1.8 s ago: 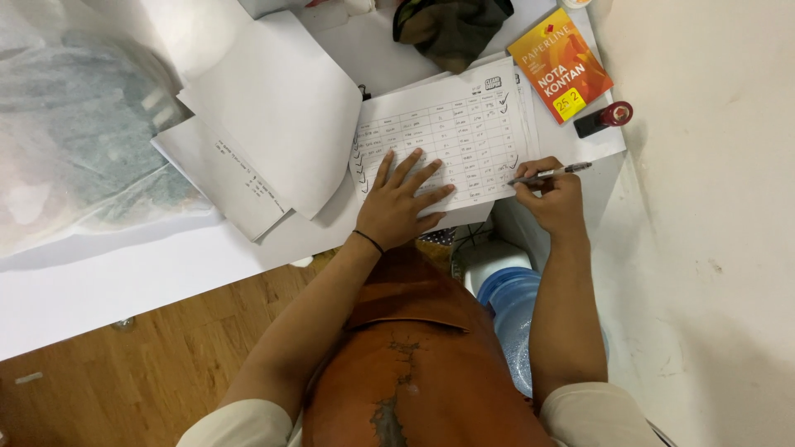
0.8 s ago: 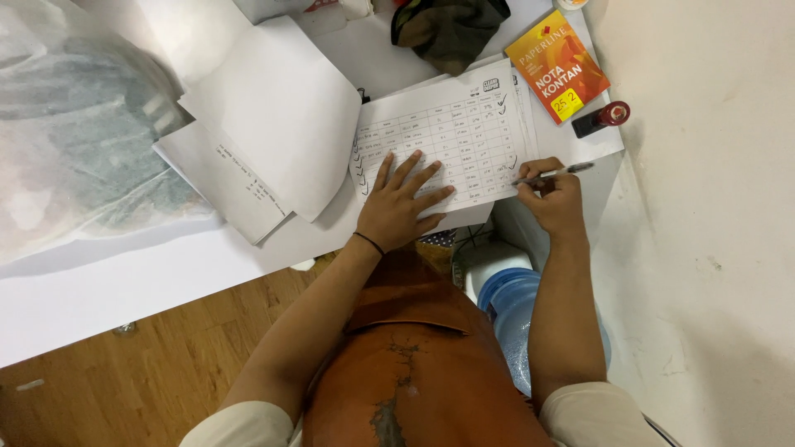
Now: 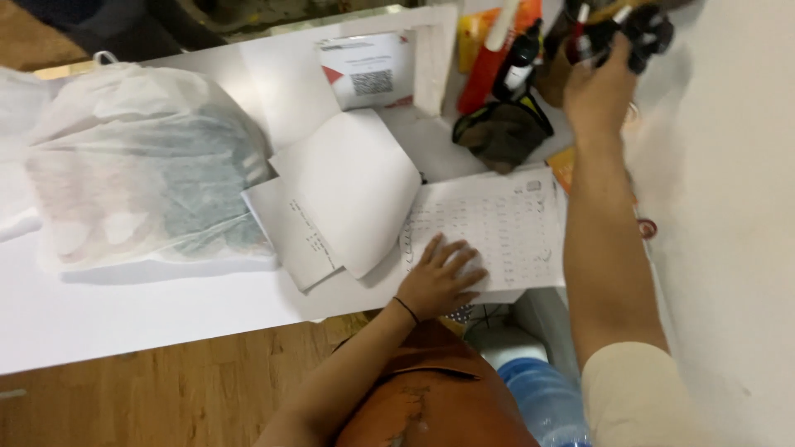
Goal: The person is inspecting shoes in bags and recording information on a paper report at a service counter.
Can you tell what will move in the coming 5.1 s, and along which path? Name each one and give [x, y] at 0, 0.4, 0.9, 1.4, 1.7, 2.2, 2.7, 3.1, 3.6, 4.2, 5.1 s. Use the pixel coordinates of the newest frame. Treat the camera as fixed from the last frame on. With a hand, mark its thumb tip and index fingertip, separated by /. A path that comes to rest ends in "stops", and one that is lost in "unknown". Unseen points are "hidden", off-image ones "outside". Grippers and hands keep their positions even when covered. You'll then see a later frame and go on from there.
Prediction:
clear ballpoint pen: [617, 22] [613, 18] [637, 37] [526, 259] [533, 272] [618, 287] [612, 287] [612, 289] [550, 295] [520, 295] [614, 316]
black marker with white end: hidden hidden [647, 24] [496, 255] [508, 269] [594, 278] [592, 277] [592, 281] [523, 286] [504, 285] [600, 301]
white marker cap: hidden hidden hidden [462, 271] [464, 278] [470, 280] [470, 276] [470, 277] [471, 281] [468, 282] [559, 294]
left hand: [479, 293]/[482, 272] [477, 292]/[481, 275] [477, 294]/[470, 273] [467, 275]/[456, 273] [465, 278]/[454, 280] [468, 283]/[461, 280] [469, 282]/[460, 280] [469, 282]/[460, 279] [470, 284]/[463, 278] [468, 282]/[462, 278] [461, 281]/[462, 278]
right hand: [590, 64]/[620, 29] [605, 33]/[601, 42] [631, 24]/[630, 43] [505, 250]/[498, 251] [516, 265]/[508, 272] [587, 273]/[588, 276] [584, 273]/[582, 275] [584, 276]/[584, 278] [515, 286]/[517, 279] [488, 284]/[489, 281] [612, 291]/[599, 297]

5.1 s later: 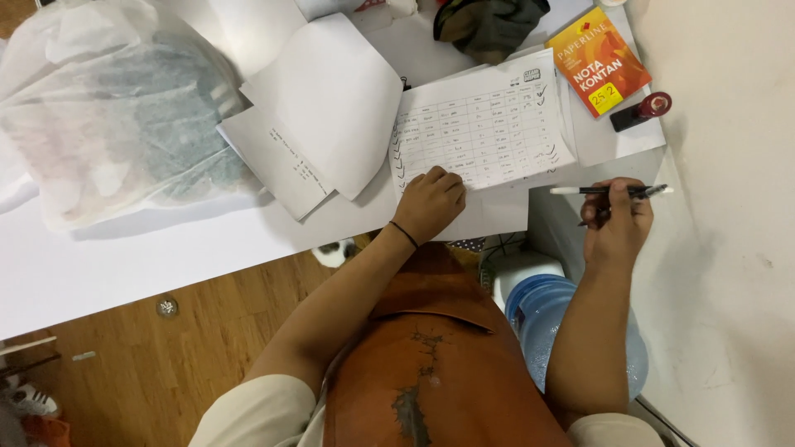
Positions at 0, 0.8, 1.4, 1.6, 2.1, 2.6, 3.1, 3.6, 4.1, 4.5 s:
clear ballpoint pen: [625, 204] [632, 200] [537, 176] [531, 171] [613, 99] [604, 97] [538, 160] [499, 165] [542, 105] outside
black marker with white end: [609, 190] [613, 185] [507, 181] [501, 178] [590, 97] [587, 92] [501, 163] [473, 168] [529, 93] outside
white marker cap: [564, 190] [568, 182] [467, 196] [465, 193] [455, 188] [446, 183] [435, 174] [441, 180] [491, 105] hidden
left hand: [459, 192]/[460, 190] [321, 142]/[308, 138] [473, 205]/[467, 192] [469, 193]/[458, 200] [451, 187]/[441, 192] [453, 185]/[443, 185] [439, 178]/[437, 167] [441, 183]/[444, 172] [452, 193]/[435, 156] [454, 199]/[445, 167]
right hand: [622, 177]/[608, 186] [626, 173]/[614, 186] [503, 177]/[502, 178] [499, 170]/[498, 175] [585, 94]/[583, 102] [578, 88]/[579, 93] [502, 161]/[503, 158] [469, 167]/[469, 169] [523, 88]/[526, 94] outside

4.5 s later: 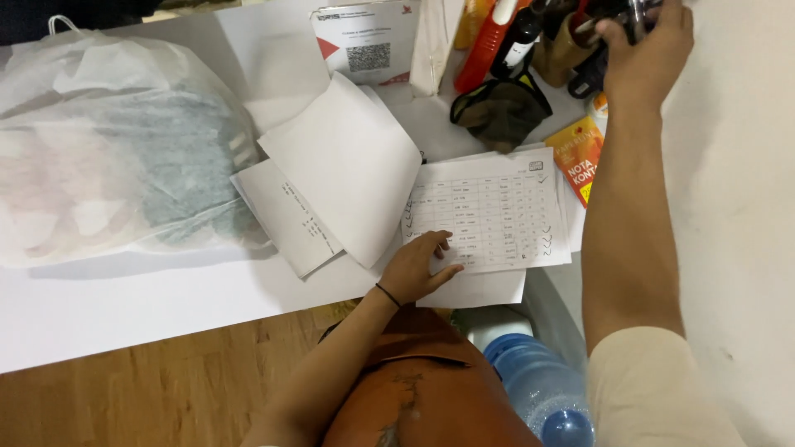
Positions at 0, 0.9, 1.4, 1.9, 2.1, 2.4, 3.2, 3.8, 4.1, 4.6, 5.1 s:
clear ballpoint pen: [637, 20] [567, 191] [562, 194] [564, 195] [566, 194] [572, 193] [565, 192] [566, 193] [572, 192] [637, 87] [614, 4]
left hand: [460, 269]/[451, 235] [454, 258]/[449, 254] [454, 256]/[449, 254] [454, 256]/[448, 254] [455, 256]/[448, 254] [453, 256]/[448, 254] [454, 255]/[448, 254] [454, 255]/[448, 254] [453, 255]/[448, 254] [413, 222]/[422, 227] [386, 246]/[404, 248]
right hand: [601, 23]/[640, 5] [532, 187]/[543, 183] [531, 189]/[541, 186] [532, 188]/[541, 186] [534, 187]/[544, 185] [537, 187]/[550, 186] [535, 185]/[546, 186] [537, 188]/[545, 186] [539, 187]/[550, 185] [588, 108]/[681, 54] [606, 5]/outside

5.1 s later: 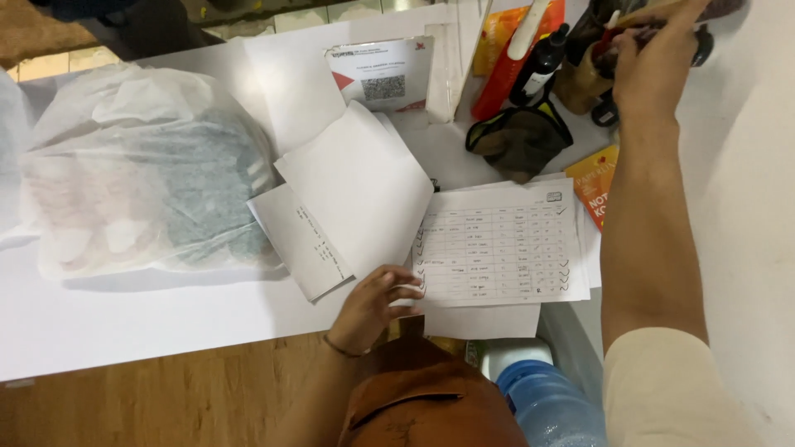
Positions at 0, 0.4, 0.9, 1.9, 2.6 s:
clipped stack of report papers: [482, 242] [482, 242] [436, 244] [406, 210] [489, 262]
left hand: [392, 275]/[410, 277] [336, 291]/[360, 295] [311, 280]/[292, 272] [327, 278]/[334, 266] [448, 344]/[470, 331]
right hand: [632, 33]/outside [634, 34]/[639, 16] [423, 156]/[436, 142] [456, 182]/[453, 143] [615, 210]/[561, 193]

